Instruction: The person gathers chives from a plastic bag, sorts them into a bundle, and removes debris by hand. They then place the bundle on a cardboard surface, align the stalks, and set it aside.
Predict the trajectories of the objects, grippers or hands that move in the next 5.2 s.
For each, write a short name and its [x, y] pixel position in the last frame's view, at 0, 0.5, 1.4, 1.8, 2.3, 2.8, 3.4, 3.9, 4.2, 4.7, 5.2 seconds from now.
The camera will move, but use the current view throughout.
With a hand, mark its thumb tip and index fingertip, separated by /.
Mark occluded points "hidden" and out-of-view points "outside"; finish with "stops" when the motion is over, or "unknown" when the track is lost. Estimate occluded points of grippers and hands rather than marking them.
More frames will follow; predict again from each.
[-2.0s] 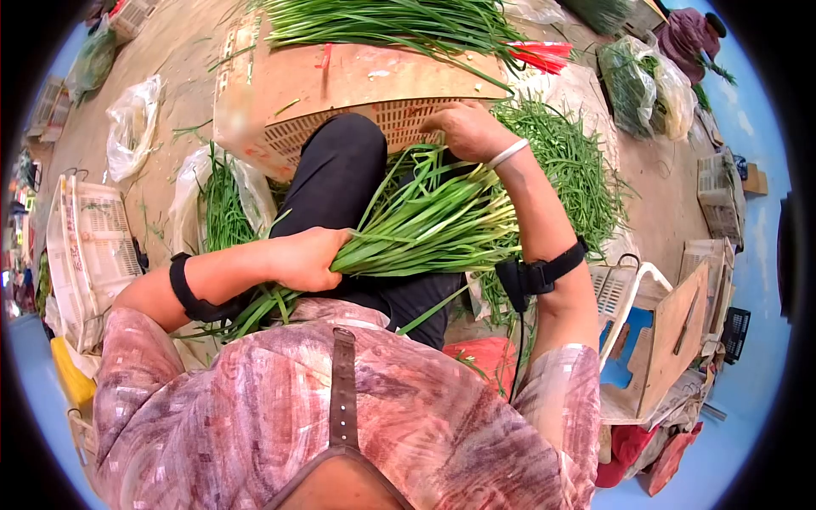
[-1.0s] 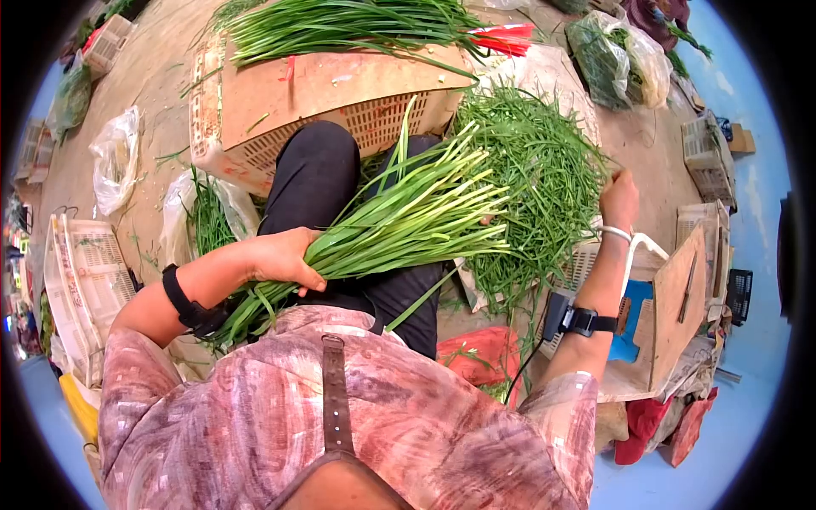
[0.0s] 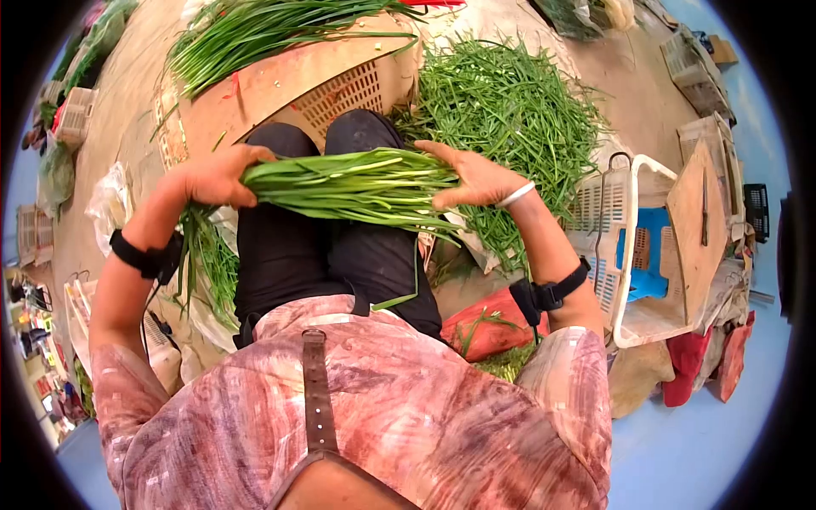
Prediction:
bunch of green chives: [325, 185] [317, 178] [529, 103] [537, 179] [470, 116] [272, 31] [272, 73] [277, 74] stops
left hand: [251, 201]/[276, 167] [251, 192]/[273, 164] [382, 35]/outside [490, 232]/[492, 190] [549, 211]/[548, 189] [345, 87]/[355, 77] [328, 124]/[345, 112] [333, 126]/[347, 110] [331, 128]/[344, 110] [325, 117]/[343, 108] [328, 119]/[342, 106]
right hand: [432, 205]/[421, 139] [423, 188]/[419, 133] [648, 203]/[651, 196] [634, 215]/[634, 213] [504, 232]/[534, 218] [362, 142]/[382, 93] [306, 61]/[317, 57] [308, 48]/[324, 47] [302, 48]/[315, 45] outside [335, 159]/[349, 150]

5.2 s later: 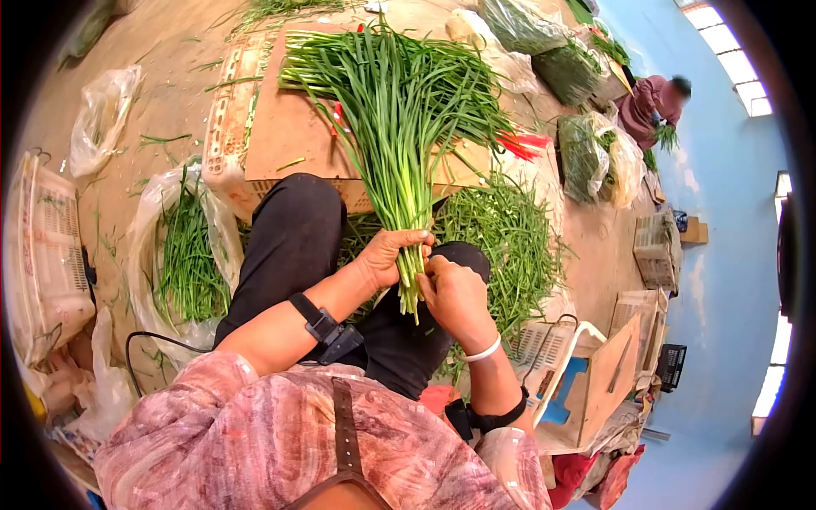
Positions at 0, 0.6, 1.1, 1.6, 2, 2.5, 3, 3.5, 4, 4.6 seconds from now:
left hand: [423, 231]/[432, 222] [421, 230]/[429, 222] [420, 229]/[429, 221] [422, 224]/[430, 225] [421, 223]/[429, 222] [420, 224]/[425, 220] [416, 223]/[425, 217] [402, 222]/[434, 216] [397, 223]/[414, 219] [400, 240]/[429, 222]
right hand: [421, 274]/[433, 271] [439, 300]/[437, 286] [479, 313]/[468, 319] [437, 183]/[435, 191] [369, 291]/[369, 286] [466, 285]/[462, 288] [462, 328]/[461, 331] [508, 251]/[516, 241] [415, 201]/[428, 199] [418, 196]/[428, 201]

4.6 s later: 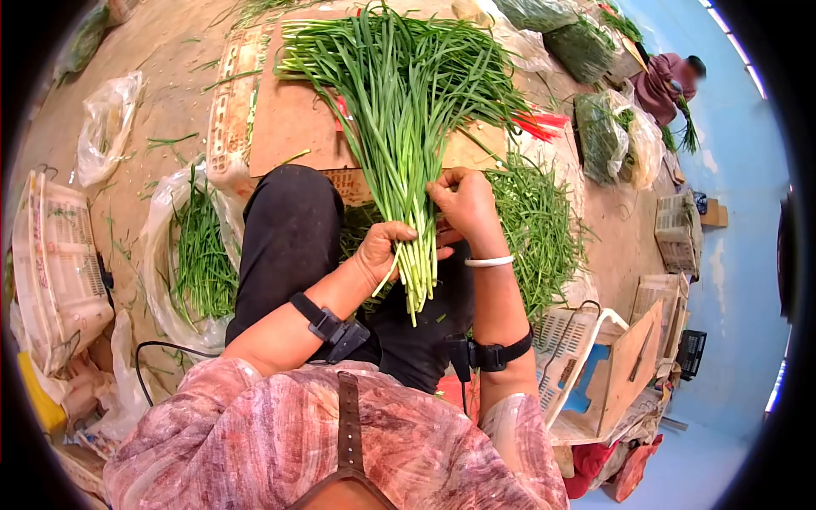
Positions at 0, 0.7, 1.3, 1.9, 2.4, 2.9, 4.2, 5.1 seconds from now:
bunch of green chives: [398, 148] [402, 150] [401, 146] [399, 145] [402, 144] [400, 144] [502, 212] [424, 135]
left hand: [413, 230]/[443, 210] [413, 228]/[447, 204] [412, 224]/[447, 209] [398, 211]/[437, 201] [380, 209]/[435, 204] [393, 215]/[428, 207] [441, 252]/[424, 223] [422, 219]/[425, 219]
right hand: [430, 182]/[442, 187] [453, 188]/[456, 186] [473, 206]/[488, 193] [366, 308]/[359, 290] [482, 202]/[486, 186] [429, 198]/[438, 198] [482, 218]/[474, 180] [445, 188]/[449, 183]

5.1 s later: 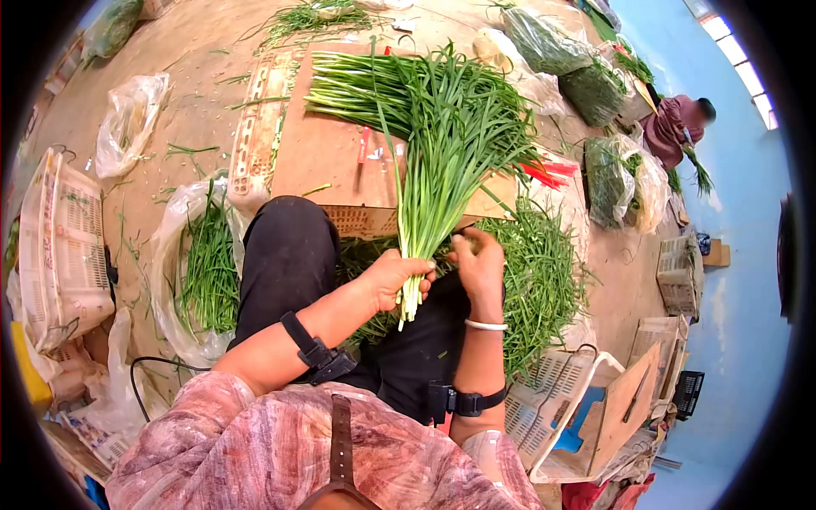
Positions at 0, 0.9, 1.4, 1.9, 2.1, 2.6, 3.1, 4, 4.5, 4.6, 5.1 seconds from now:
bunch of green chives: [440, 181] [442, 178] [455, 151] [439, 179] [438, 177] [437, 186] [449, 178] [446, 173] [445, 184] stops
left hand: [432, 262]/[435, 262] [433, 271]/[430, 271] [438, 257]/[430, 233] [423, 253]/[433, 252] [429, 258]/[438, 252] [450, 273]/[441, 257] [454, 265]/[442, 254] [422, 225]/[438, 246] [412, 221]/[449, 254] [418, 224]/[449, 254] [429, 277]/[430, 274]
right hand: [456, 232]/[459, 228] [510, 170]/[510, 171] [421, 221]/[443, 189] [431, 231]/[424, 223] [429, 229]/[423, 227] [441, 239]/[444, 231] [441, 228]/[450, 229] [412, 259]/[418, 256] [563, 299]/[570, 290] [536, 290]/[543, 283] [417, 203]/[419, 196]

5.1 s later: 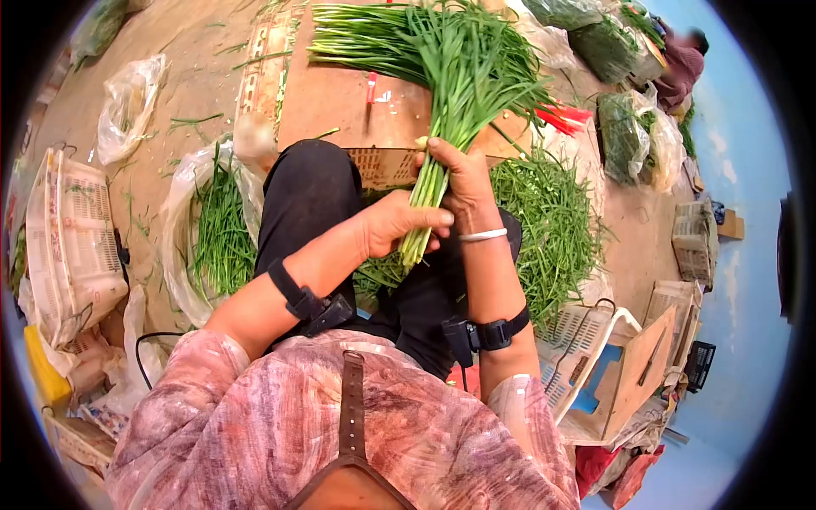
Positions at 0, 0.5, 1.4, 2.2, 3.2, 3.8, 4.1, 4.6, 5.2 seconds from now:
bunch of green chives: [456, 117] [598, 13] [625, 158] [447, 255] [409, 27] [405, 24] [388, 43] stops
left hand: [446, 213]/[446, 212] [476, 76]/[450, 46] [569, 176]/[554, 67] [402, 235]/[399, 230] outside [359, 62]/[363, 3] [360, 63]/[360, 9] [198, 261]/[190, 260] [201, 273]/[186, 266]
right hand: [430, 137]/[431, 132] [511, 25]/[517, 22] [582, 143]/[597, 116] [518, 325]/[544, 304] [409, 15]/[404, 9] [394, 36]/[379, 12] [382, 51]/[370, 15] [372, 52]/[354, 5] [390, 124]/[383, 96]

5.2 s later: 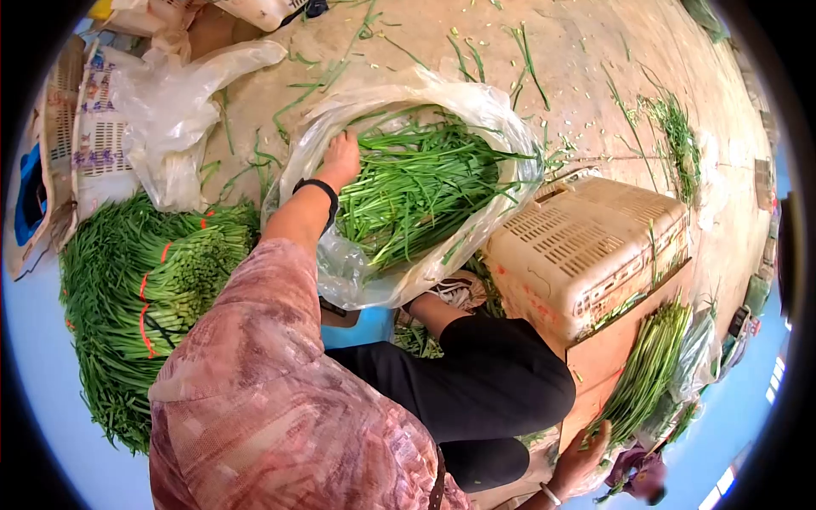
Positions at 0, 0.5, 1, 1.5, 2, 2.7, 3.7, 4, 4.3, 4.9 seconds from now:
bunch of green chives: hidden hidden [418, 179] [424, 178] [438, 178] [450, 171] [455, 158] [453, 158] [455, 155] [543, 184]
left hand: [351, 158]/[351, 128] [358, 181]/[362, 165] [379, 221]/[367, 177] [381, 207]/[373, 189] [411, 201]/[406, 197] [422, 166]/[433, 186] [423, 156]/[431, 166] [411, 158]/[421, 169] [416, 228]/[393, 163] [381, 232]/[381, 196]
right hand: [587, 428]/[608, 417] [578, 422]/[594, 408] [568, 425]/[582, 412] [572, 429]/[585, 415] [516, 327]/[537, 295] [402, 211]/[407, 154] [414, 187]/[408, 155] [412, 187]/[412, 162] [418, 181]/[425, 162] [650, 192]/[656, 183]

